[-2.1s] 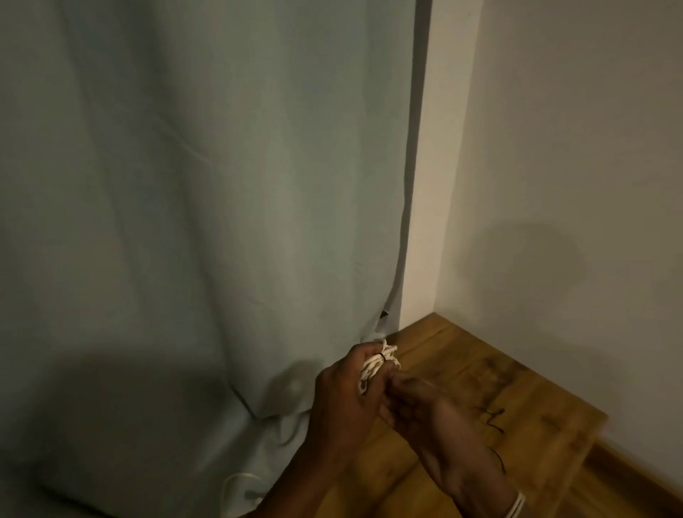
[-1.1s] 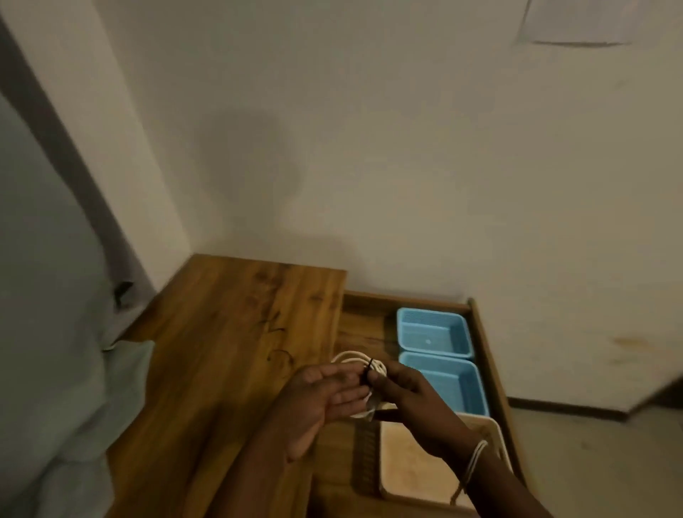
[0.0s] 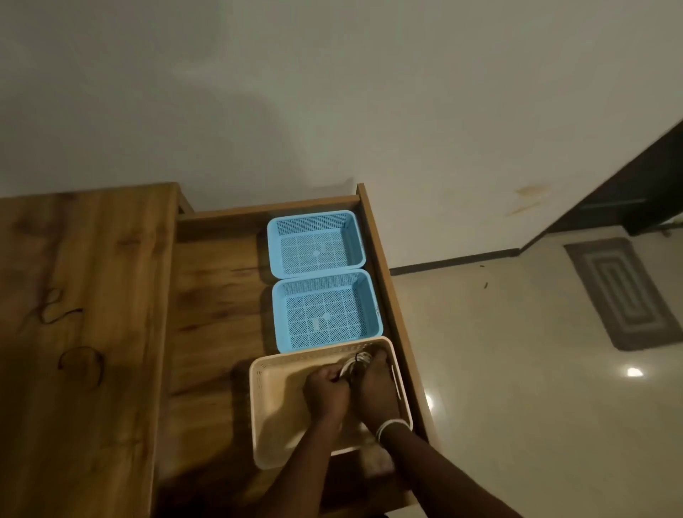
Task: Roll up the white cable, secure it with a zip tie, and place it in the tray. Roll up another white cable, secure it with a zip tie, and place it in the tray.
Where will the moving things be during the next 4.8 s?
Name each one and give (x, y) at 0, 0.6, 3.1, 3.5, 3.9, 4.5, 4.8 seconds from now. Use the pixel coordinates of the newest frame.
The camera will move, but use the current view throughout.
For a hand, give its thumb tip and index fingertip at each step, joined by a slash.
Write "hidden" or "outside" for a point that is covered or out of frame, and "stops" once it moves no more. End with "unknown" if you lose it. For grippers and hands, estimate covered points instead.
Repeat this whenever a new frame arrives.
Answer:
right hand: (359, 363)/(359, 354) (363, 368)/(361, 352) outside outside unknown

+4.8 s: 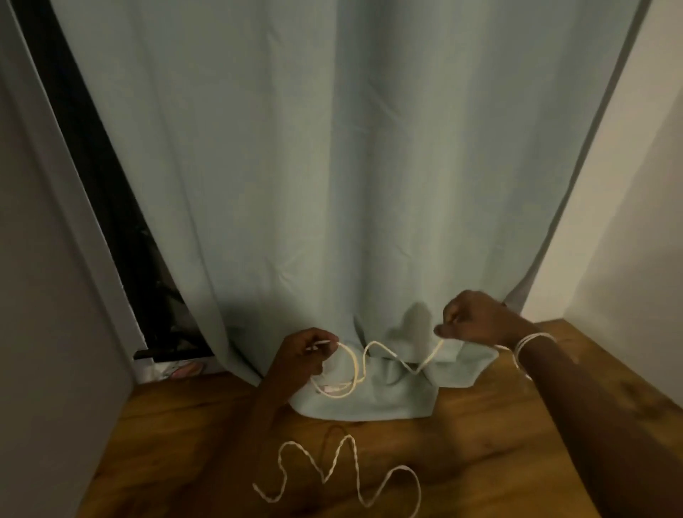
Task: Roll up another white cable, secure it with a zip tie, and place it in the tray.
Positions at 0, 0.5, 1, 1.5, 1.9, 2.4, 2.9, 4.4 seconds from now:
white network cable: (368, 358) (404, 352) (401, 358) (391, 369) (402, 379) (432, 351) (438, 370) (493, 321)
left hand: (334, 347)/(335, 343) (383, 317)/(385, 328) (393, 314)/(407, 328) (404, 320)/(404, 289) (403, 281)/(424, 309) (440, 327)/(437, 322) (386, 277)/(404, 297) (496, 299)/(509, 341)
right hand: (437, 331)/(454, 338) (425, 335)/(412, 342) (419, 349)/(412, 336) (417, 338)/(416, 301) (427, 317)/(417, 310) (454, 322)/(454, 322) (477, 377)/(474, 375) (528, 280)/(522, 283)

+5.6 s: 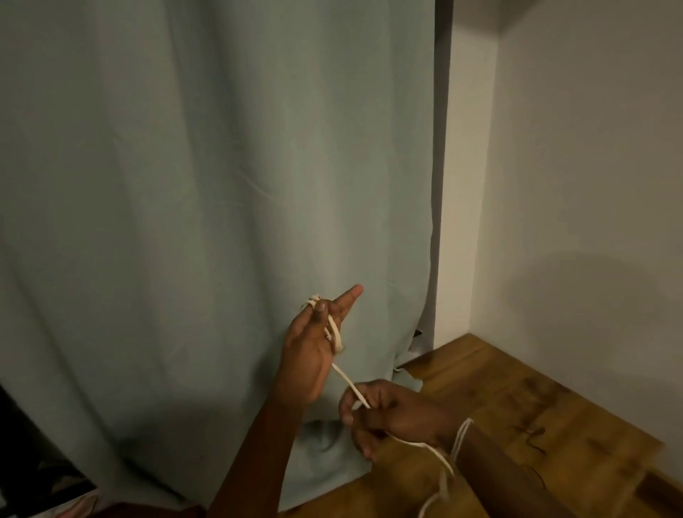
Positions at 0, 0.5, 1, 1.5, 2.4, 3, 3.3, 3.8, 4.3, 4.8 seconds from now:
white network cable: (331, 340) (362, 348) (345, 363) (317, 346) (327, 365) (358, 390) (369, 390) (390, 389) (454, 390) (446, 418)
black zip tie: (533, 440) (533, 440) (533, 440) (533, 440) (533, 440) (533, 440) (533, 440) (533, 440) (533, 440) (523, 421)
left hand: (325, 300)/(354, 296) (348, 323)/(358, 352) (358, 357)/(355, 378) (299, 322)/(297, 346) (330, 336)/(354, 333) (363, 353)/(382, 385) (360, 347)/(394, 358) (377, 354)/(397, 368) (447, 373)/(461, 387) (432, 393)/(441, 413)
right hand: (347, 414)/(344, 425) (369, 333)/(366, 337) (375, 367)/(380, 361) (368, 376)/(367, 340) (337, 390)/(326, 392) (368, 341)/(385, 339) (392, 332)/(356, 352) (412, 342)/(390, 365) (472, 376)/(448, 392) (511, 397)/(511, 401)

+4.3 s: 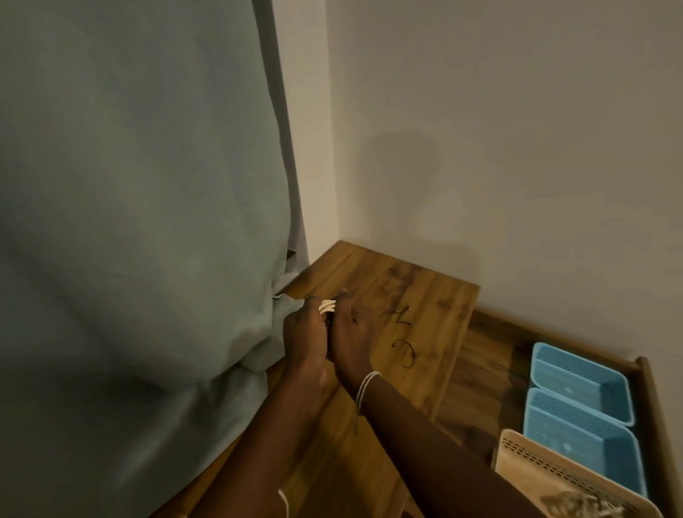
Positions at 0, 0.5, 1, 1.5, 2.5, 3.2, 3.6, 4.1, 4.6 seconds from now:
white network cable: (328, 312) (328, 334) (317, 315) (304, 299) (271, 290) (230, 297) (227, 321) (236, 308) (225, 308)
black zip tie: (401, 316) (392, 304) (386, 294) (308, 303) (260, 305) (220, 313) (222, 321) (246, 313) (235, 309)
left hand: (318, 297)/(335, 307) (311, 315)/(322, 332) (291, 300)/(305, 306) (275, 283)/(285, 284) (240, 282)/(255, 286) (192, 279)/(200, 280) (209, 293)/(209, 295) (223, 268)/(226, 269) (216, 268)/(219, 267)
right hand: (343, 292)/(322, 316) (381, 290)/(381, 293) (383, 299)/(383, 303) (314, 313)/(314, 320) (260, 301)/(251, 298) (246, 338)/(241, 333) (239, 282)/(219, 280) (247, 255)/(235, 255) (235, 258)/(226, 255)

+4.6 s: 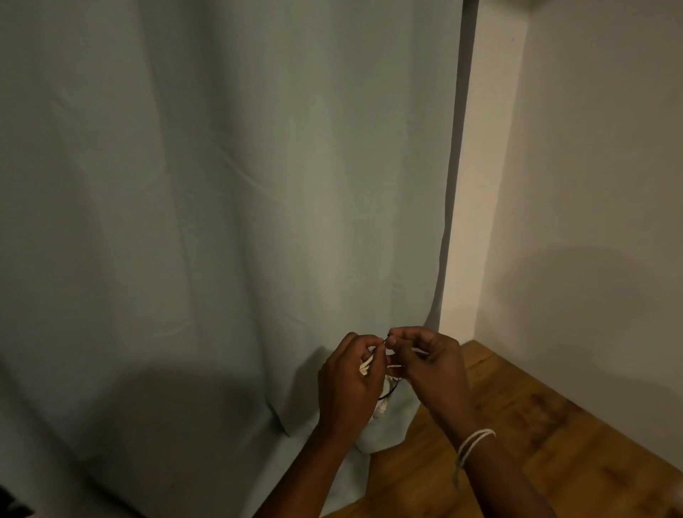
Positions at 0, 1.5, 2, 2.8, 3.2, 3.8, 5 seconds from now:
white network cable: (378, 382) (390, 388) (369, 409) (366, 382) (381, 395) (373, 396) (367, 375)
black zip tie: (391, 389) (409, 386) (412, 347) (396, 362) (406, 365) (391, 369) (364, 377)
left hand: (382, 346)/(380, 344) (395, 343)/(396, 344) (374, 371)/(377, 381) (381, 382)/(370, 383) (400, 388)/(394, 388) (368, 369)/(378, 366) (364, 360)/(361, 345)
right hand: (395, 340)/(389, 335) (417, 329)/(409, 340) (459, 283)/(453, 294) (414, 329)/(430, 347) (420, 323)/(432, 340) (413, 353)/(436, 382) (376, 398)/(396, 438)

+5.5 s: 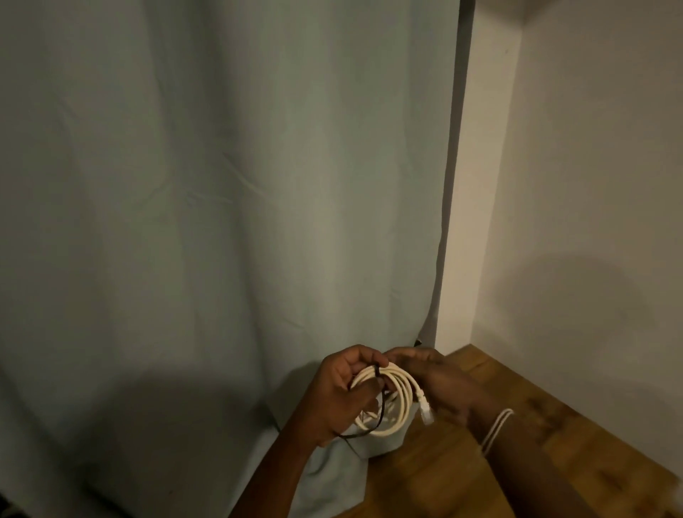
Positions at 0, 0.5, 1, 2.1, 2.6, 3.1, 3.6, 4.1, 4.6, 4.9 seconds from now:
white network cable: (384, 399) (388, 418) (379, 427) (370, 408) (386, 411) (390, 411) (376, 393) (373, 380) stops
black zip tie: (381, 393) (386, 397) (385, 389) (369, 395) (383, 387) (391, 386) (382, 356) (380, 349) stops
left hand: (379, 378)/(386, 367) (394, 394)/(398, 380) (384, 394)/(386, 385) (369, 383)/(374, 375) (402, 392)/(395, 378) (407, 392)/(403, 377) (381, 366)/(385, 360) (383, 358)/(378, 342) stops
right hand: (390, 359)/(375, 365) (385, 389)/(373, 385) (387, 370)/(387, 372) (384, 384)/(382, 397) (394, 389)/(376, 388) (385, 361)/(375, 374) (390, 345)/(381, 336) (408, 335)/(399, 327) (395, 341)/(387, 336) (395, 341)/(384, 336)

